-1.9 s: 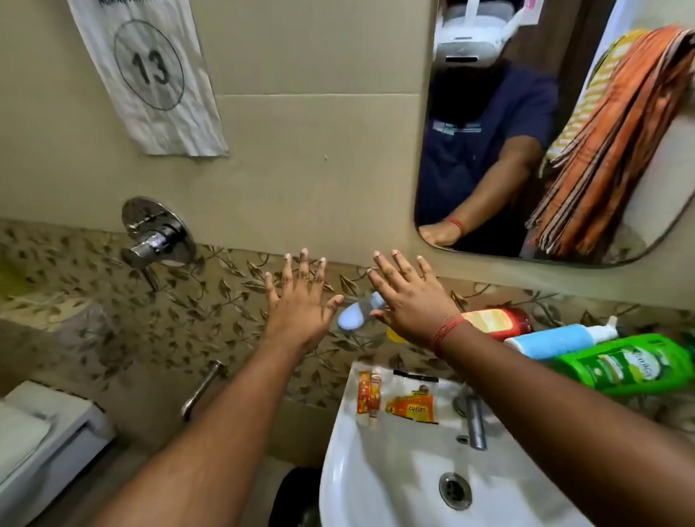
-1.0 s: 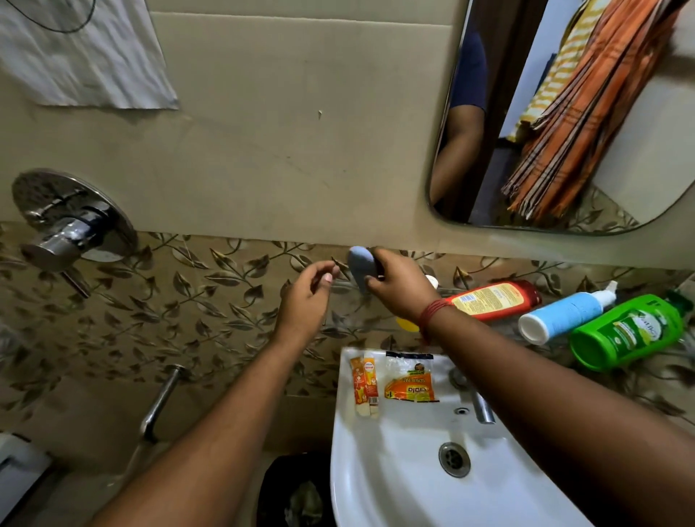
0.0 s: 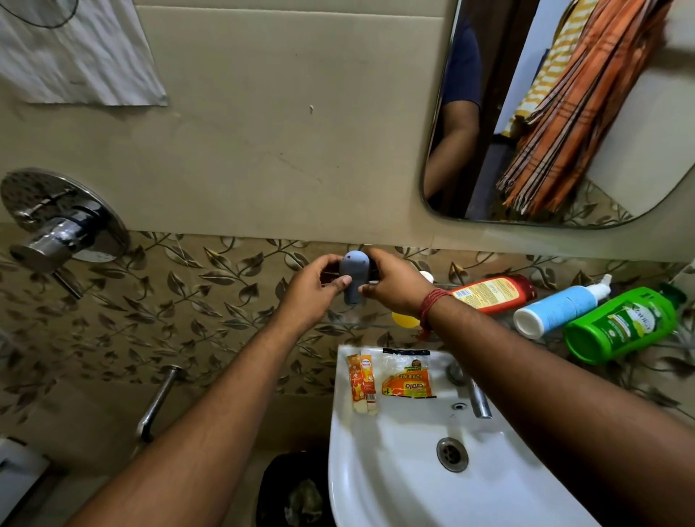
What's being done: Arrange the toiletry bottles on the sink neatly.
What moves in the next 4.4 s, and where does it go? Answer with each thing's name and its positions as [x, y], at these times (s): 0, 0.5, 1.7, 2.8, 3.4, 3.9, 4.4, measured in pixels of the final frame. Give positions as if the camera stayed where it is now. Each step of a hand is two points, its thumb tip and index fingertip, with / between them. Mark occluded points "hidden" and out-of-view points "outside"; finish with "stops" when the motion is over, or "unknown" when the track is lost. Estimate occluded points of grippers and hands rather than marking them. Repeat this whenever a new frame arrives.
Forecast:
small yellow squeeze bottle: [407, 317] [413, 303] [425, 276] stops
red shampoo bottle: [485, 296] [485, 296] [485, 296] [485, 296] [468, 300] [492, 297] [520, 260]
left hand: [346, 277]/[345, 258] [350, 300]/[352, 293] [413, 289]/[407, 258] [419, 300]/[398, 259] [455, 319]/[450, 303] [452, 313]/[449, 301] [508, 279]/[503, 249]
right hand: [361, 285]/[357, 259] [432, 300]/[415, 271] [424, 274]/[423, 253] [441, 283]/[437, 247] [479, 317]/[464, 280] [494, 313]/[481, 289] [521, 262]/[526, 224]

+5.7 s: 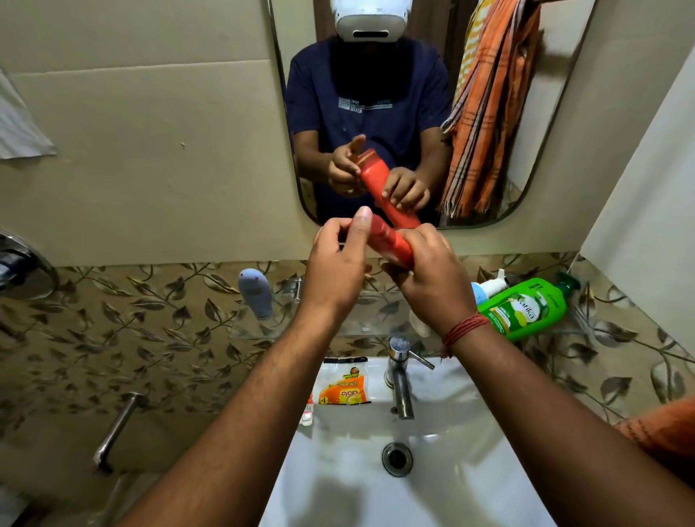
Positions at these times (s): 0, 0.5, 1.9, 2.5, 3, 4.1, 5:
red shampoo bottle: [391, 243] [391, 265] stops
light blue bottle with white pump: [481, 291] [481, 291] [481, 291] [473, 299] [464, 283] [470, 265] [473, 269]
left hand: [362, 208]/[370, 227] [373, 284]/[372, 249] [375, 303]/[361, 266] [440, 340]/[449, 293] [440, 327]/[435, 273] [458, 303]/[448, 253] [463, 307]/[447, 257]
right hand: [386, 266]/[393, 237] [384, 275]/[382, 244] [403, 293]/[402, 266] [486, 294]/[486, 287] [483, 299]/[484, 292] [463, 283]/[471, 254] [467, 287]/[481, 261]

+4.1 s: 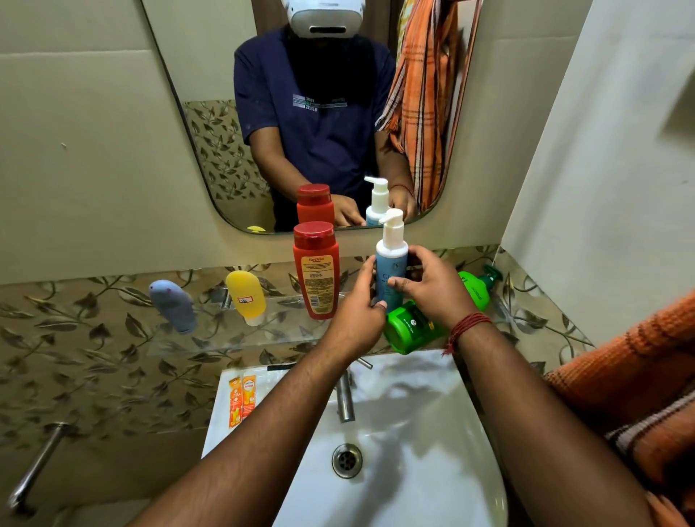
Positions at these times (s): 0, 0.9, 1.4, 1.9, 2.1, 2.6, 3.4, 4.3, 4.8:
green Vatika pump bottle: [437, 312] [437, 312] [444, 310] [478, 294] [481, 261] [479, 247] stops
left hand: [383, 302]/[373, 252] [388, 306]/[372, 256] [424, 328]/[408, 314] [443, 351]/[440, 302] [468, 321]/[457, 265] [457, 302]/[450, 241] [455, 306]/[445, 250] [320, 424]/[317, 380] [280, 472]/[258, 427]
right hand: [388, 282]/[396, 252] [392, 285]/[406, 258] [456, 310]/[462, 317] [464, 311]/[478, 301] [467, 290]/[487, 262] [471, 269]/[488, 240] [468, 284]/[491, 246] [366, 406]/[391, 371] [312, 454]/[330, 402]

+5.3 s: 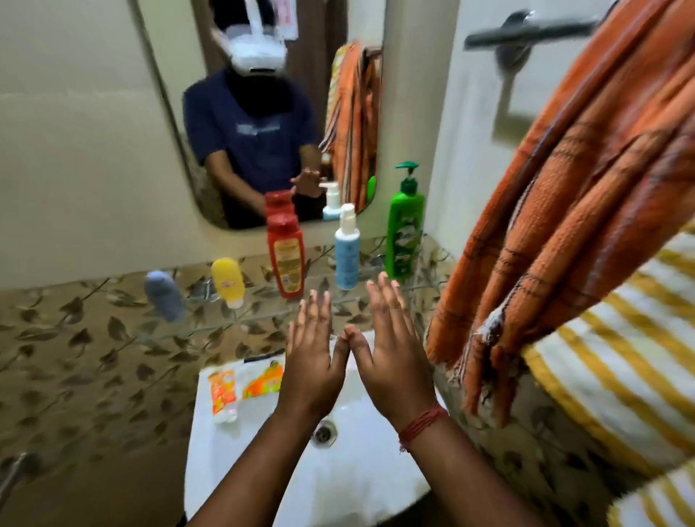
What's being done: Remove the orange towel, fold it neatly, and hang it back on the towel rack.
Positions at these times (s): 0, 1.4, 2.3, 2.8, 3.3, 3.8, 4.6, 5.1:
orange plaid towel: [565, 206] [519, 219] [429, 190] [335, 240] [349, 323] [329, 398] [222, 455] [267, 436]
left hand: [344, 328]/[326, 290] [524, 81]/[565, 43] [313, 38]/outside outside [283, 134]/[319, 143] [201, 234]/[185, 207] outside [115, 326]/[115, 313]
right hand: [354, 325]/[372, 281] [512, 109]/[583, 59] outside outside [347, 75]/[362, 74] [305, 238]/[289, 202] [169, 313]/[187, 257] [201, 304]/[217, 252]

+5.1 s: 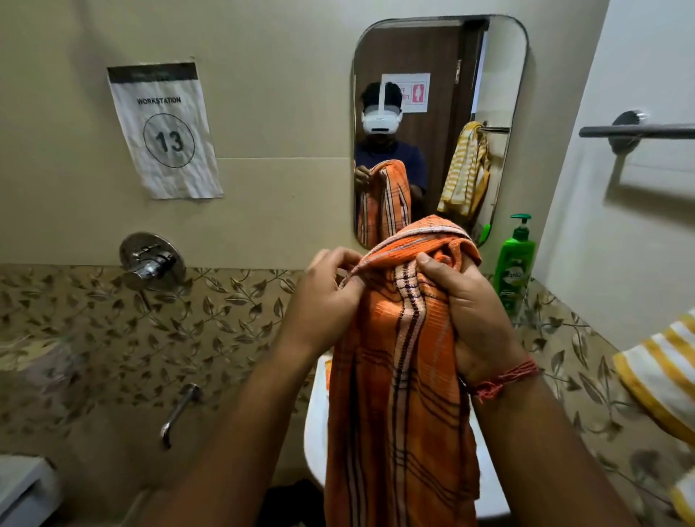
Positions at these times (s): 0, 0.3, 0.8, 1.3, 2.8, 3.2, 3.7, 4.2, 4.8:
orange plaid towel: [402, 369] [400, 368] [403, 376] [398, 382] [391, 386] [388, 383] [385, 403] [389, 393] [409, 377]
left hand: [365, 269]/[367, 263] [311, 241]/[328, 247] [331, 271]/[322, 259] [252, 253]/[277, 257] [312, 220]/[324, 249] [291, 224]/[300, 210] [369, 236]/[383, 229] [343, 278]/[351, 284] [310, 310]/[329, 297]
right hand: [416, 259]/[416, 242] [418, 277]/[410, 259] [495, 247]/[486, 231] [528, 253]/[519, 238] [387, 269]/[390, 282] [398, 256]/[394, 277] [379, 252]/[365, 241] [415, 251]/[413, 258] [456, 235]/[452, 248]

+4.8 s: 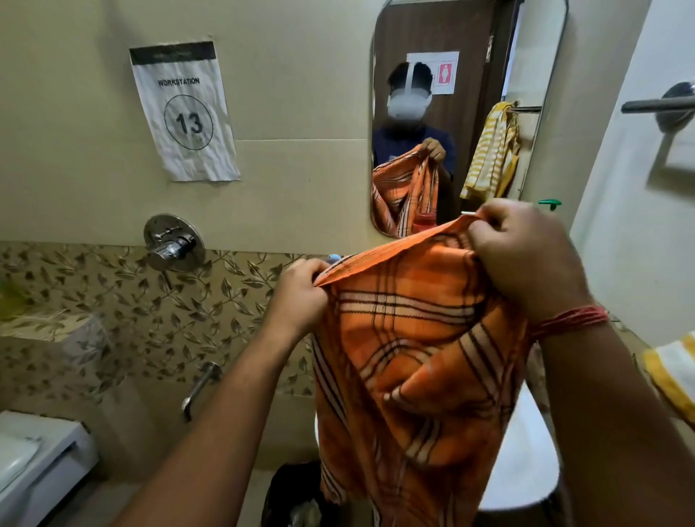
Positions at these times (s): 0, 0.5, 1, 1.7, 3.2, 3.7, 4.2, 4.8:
orange plaid towel: [418, 364] [377, 381] [420, 380] [384, 391] [387, 364] [415, 384] [385, 377] [375, 393]
left hand: [320, 292]/[340, 280] [393, 256]/[394, 270] [320, 295]/[334, 299] [368, 237]/[364, 236] [330, 182]/[343, 209] [402, 191]/[399, 212] [350, 211]/[350, 240] [354, 198]/[351, 206]
right hand: [473, 217]/[470, 231] [391, 263]/[389, 238] [448, 229]/[456, 236] [418, 255]/[425, 262] [484, 272]/[472, 277] [389, 197]/[401, 204] [447, 223]/[437, 248] [448, 239]/[427, 238]

